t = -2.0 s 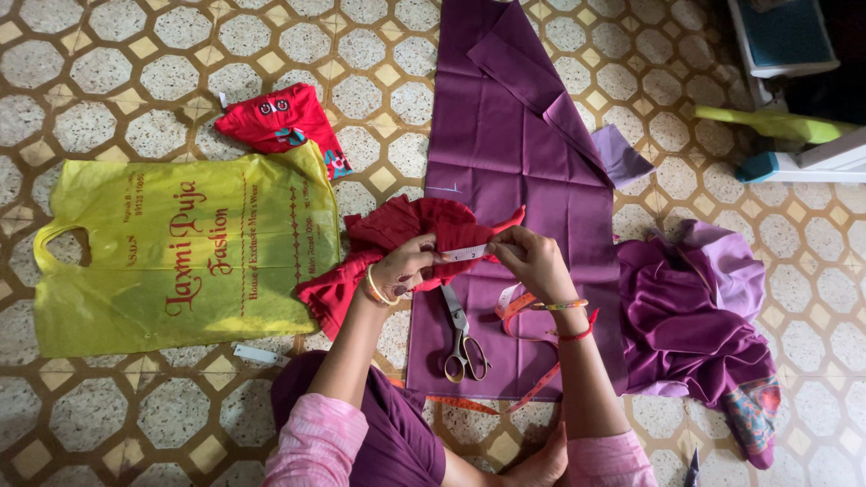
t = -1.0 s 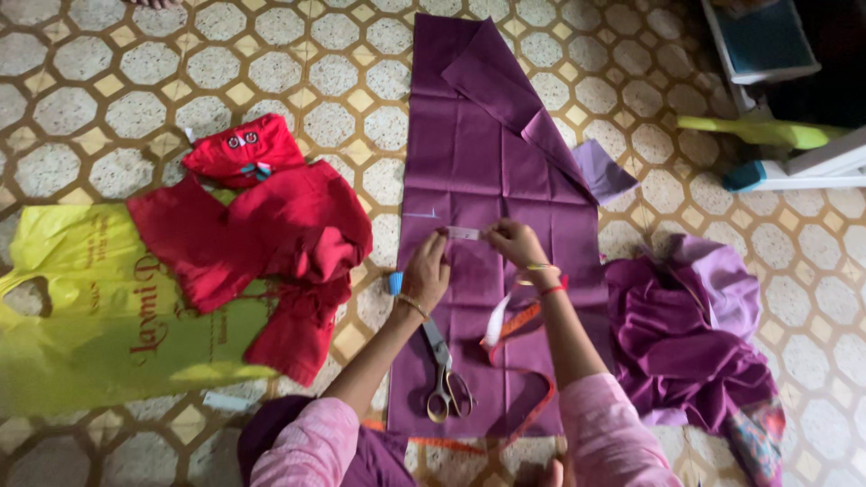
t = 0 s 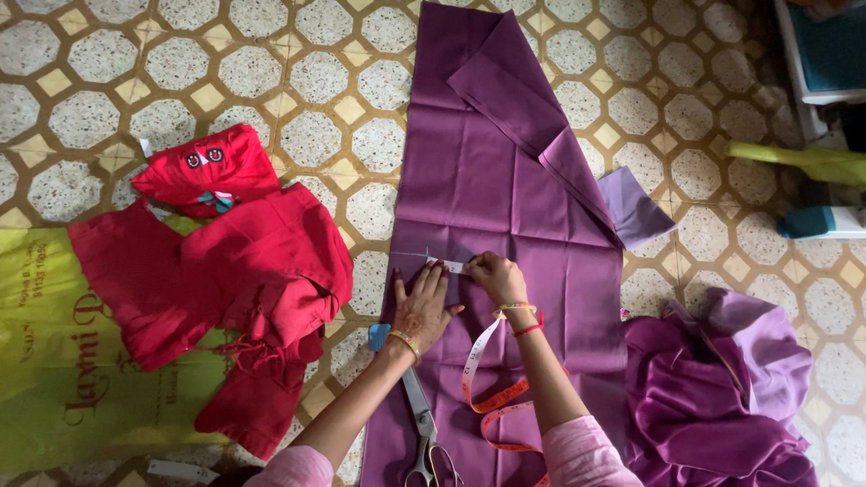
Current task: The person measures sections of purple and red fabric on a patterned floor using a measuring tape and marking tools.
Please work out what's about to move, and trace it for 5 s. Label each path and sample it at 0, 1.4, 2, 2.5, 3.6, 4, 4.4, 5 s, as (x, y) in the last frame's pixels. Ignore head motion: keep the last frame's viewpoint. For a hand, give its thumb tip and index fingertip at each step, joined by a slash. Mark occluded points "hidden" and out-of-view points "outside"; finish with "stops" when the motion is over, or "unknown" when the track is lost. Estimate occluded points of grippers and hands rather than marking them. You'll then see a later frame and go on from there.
orange and white measuring tape: (476, 363) (508, 312) (491, 346) stops
blue tailor's chalk: (379, 337) (399, 281) (499, 270) (496, 259) (425, 252) (434, 259) (460, 257) (475, 258)
left hand: (461, 308)/(443, 268) (470, 296)/(449, 260) (471, 297)/(449, 262) (477, 300)/(455, 266) (476, 297)/(461, 266) (478, 302)/(462, 262) (480, 307)/(463, 261) (478, 317)/(469, 265)
right hand: (470, 264)/(475, 262) (424, 272)/(429, 253) (505, 259)/(505, 263) (498, 249)/(506, 254) (435, 246)/(435, 240) (444, 250)/(445, 242) (470, 255)/(465, 245) (485, 255)/(483, 246)

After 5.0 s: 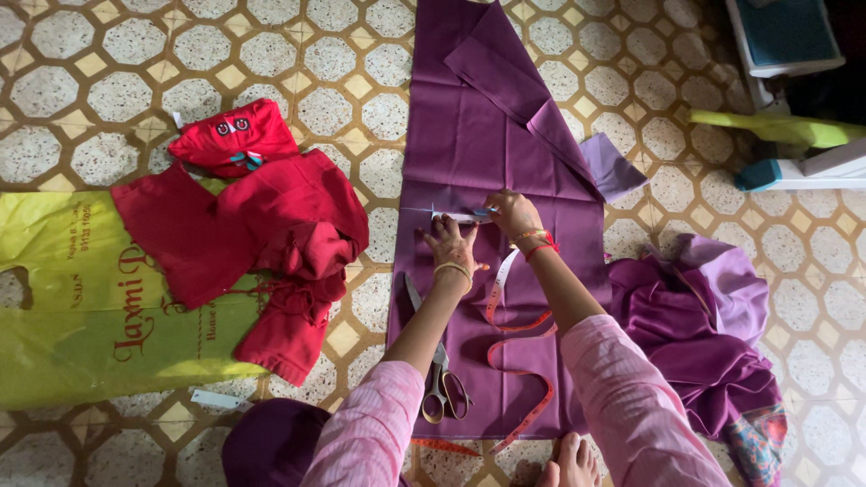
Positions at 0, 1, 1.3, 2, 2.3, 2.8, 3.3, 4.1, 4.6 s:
orange and white measuring tape: (495, 295) (494, 296) (492, 298) (495, 290) (493, 292) (495, 311) (484, 332) (465, 331) (465, 333)
brass-handled scissors: (441, 365) (441, 365) (441, 365) (441, 365) (441, 365) (421, 325) (376, 324) stops
left hand: (486, 268)/(476, 222) (487, 266)/(472, 222) (487, 265)/(473, 220) (483, 262)/(473, 220) (478, 278)/(472, 232) (429, 323)/(427, 297) (451, 268)/(443, 249) (473, 278)/(478, 227) (468, 289)/(476, 226)
right hand: (490, 213)/(488, 205) (482, 212)/(487, 201) (484, 207)/(489, 196) (523, 214)/(530, 215) (508, 245)/(519, 242) (504, 281)/(503, 287) (484, 304)/(486, 306) (466, 307)/(470, 309) (465, 306)/(473, 307)

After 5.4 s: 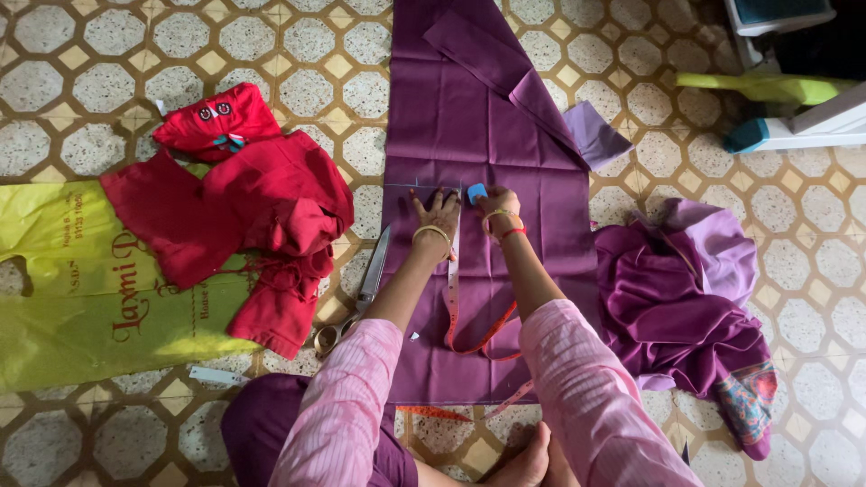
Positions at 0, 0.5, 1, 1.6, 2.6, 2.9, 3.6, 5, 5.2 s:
orange and white measuring tape: (453, 298) (455, 299) (454, 298) (454, 297) (455, 299) (454, 299) (455, 303) (519, 306) (524, 306)
blue tailor's chalk: (476, 193) (469, 184) (465, 226) (466, 255) (467, 259) (465, 257) (504, 263) hidden hidden
left hand: (452, 263)/(456, 198) (452, 265)/(456, 197) (452, 262)/(457, 195) (445, 255)/(458, 196) (450, 276)/(460, 197) (450, 276)/(461, 197) (451, 277)/(461, 199) (398, 286)/(398, 256) (378, 276)/(382, 249)
right hand: (477, 196)/(484, 189) (467, 181)/(472, 175) (467, 232)/(466, 221) (467, 258)/(468, 247) (476, 262)/(471, 253) (476, 260)/(469, 253) (517, 264)/(509, 257) (514, 290)/(519, 287) (515, 279)/(526, 280)

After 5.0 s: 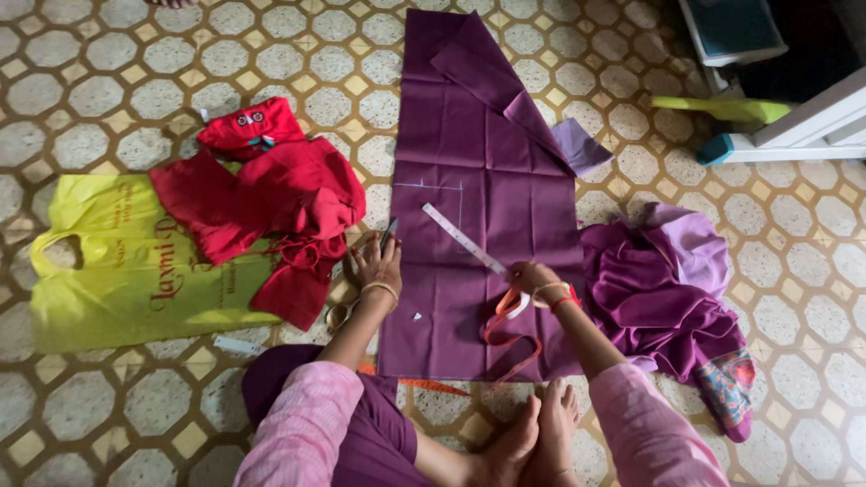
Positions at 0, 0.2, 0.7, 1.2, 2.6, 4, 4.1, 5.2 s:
orange and white measuring tape: (509, 291) (513, 290) (519, 284) (518, 280) (521, 277) (524, 280) (525, 280) (519, 288)
brass-handled scissors: (368, 273) (351, 279) (350, 287) stops
left hand: (396, 269)/(397, 242) (378, 260)/(383, 236) (445, 279)/(434, 247) (443, 278)/(422, 243) (433, 290)/(407, 254) (432, 282)/(405, 254) (432, 283)/(406, 254) (490, 286)/(468, 255)
right hand: (504, 275)/(509, 274) (504, 264)/(515, 267) (518, 261)/(518, 260) (503, 261)/(516, 259) (496, 257)/(521, 251) (499, 257)/(521, 255) (502, 254)/(520, 253) (505, 255)/(514, 249)

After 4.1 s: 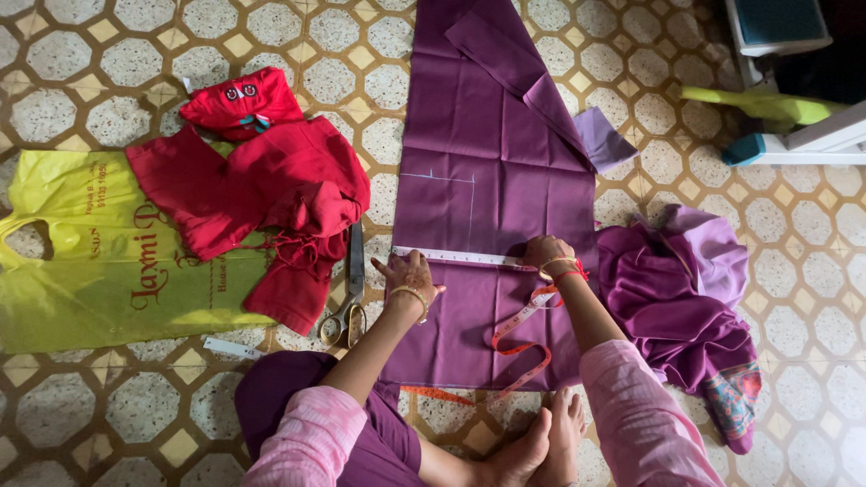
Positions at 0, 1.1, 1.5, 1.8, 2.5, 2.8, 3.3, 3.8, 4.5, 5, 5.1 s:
blue tailor's chalk: hidden hidden hidden (546, 232) (476, 242) (470, 243) (509, 247) (523, 250) (523, 248) (528, 234) (529, 234)
left hand: (441, 290)/(414, 256) (501, 293)/(479, 258) (502, 305)/(490, 258) (506, 306)/(492, 258) (505, 309)/(493, 255) (507, 310)/(492, 256) (509, 309)/(499, 256) (506, 312)/(507, 258) stops
right hand: (515, 259)/(533, 258) (517, 259)/(527, 252) (512, 259)/(535, 254) (553, 240)/(544, 218) (476, 243)/(473, 234) (470, 243)/(469, 236) (508, 248)/(504, 242) (524, 252)/(519, 244) (523, 250)/(531, 243) (528, 237)/(538, 235) (534, 238)/(542, 237)

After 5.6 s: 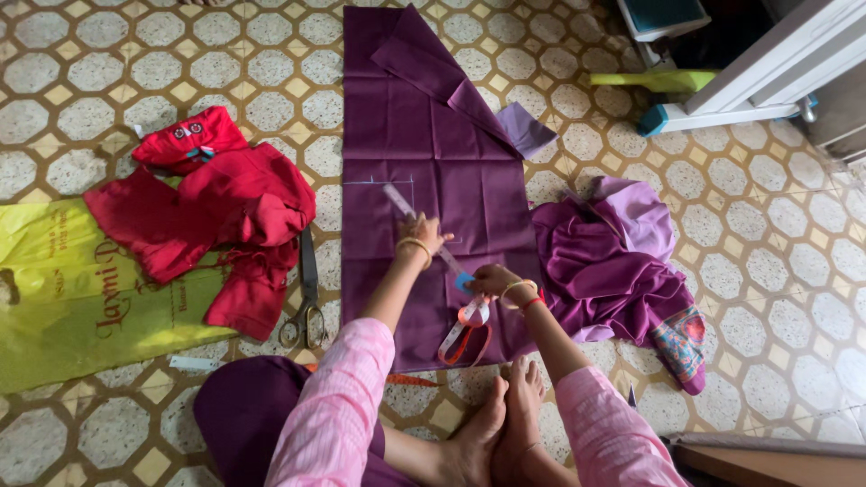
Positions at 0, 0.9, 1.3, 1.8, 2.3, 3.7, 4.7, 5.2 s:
orange and white measuring tape: (467, 304) (448, 316) (446, 353) (445, 377) (446, 382) (448, 351) (448, 356) (451, 358)
blue tailor's chalk: (464, 283) (444, 303) (438, 344) (443, 365) (442, 367) (456, 245) (456, 287) (464, 343)
left hand: (450, 240)/(433, 235) (445, 207)/(430, 179) (440, 266)/(438, 246) (447, 280)/(452, 253) (446, 283)/(448, 230) (445, 297)/(448, 232) (445, 327)/(448, 256) (445, 328)/(449, 257)
right hand: (466, 286)/(472, 290) (446, 309)/(450, 308) (442, 347)/(447, 345) (448, 367)/(452, 363) (448, 370)/(452, 367) (458, 251)/(462, 242) (450, 299)/(457, 290) (464, 344)/(467, 334)

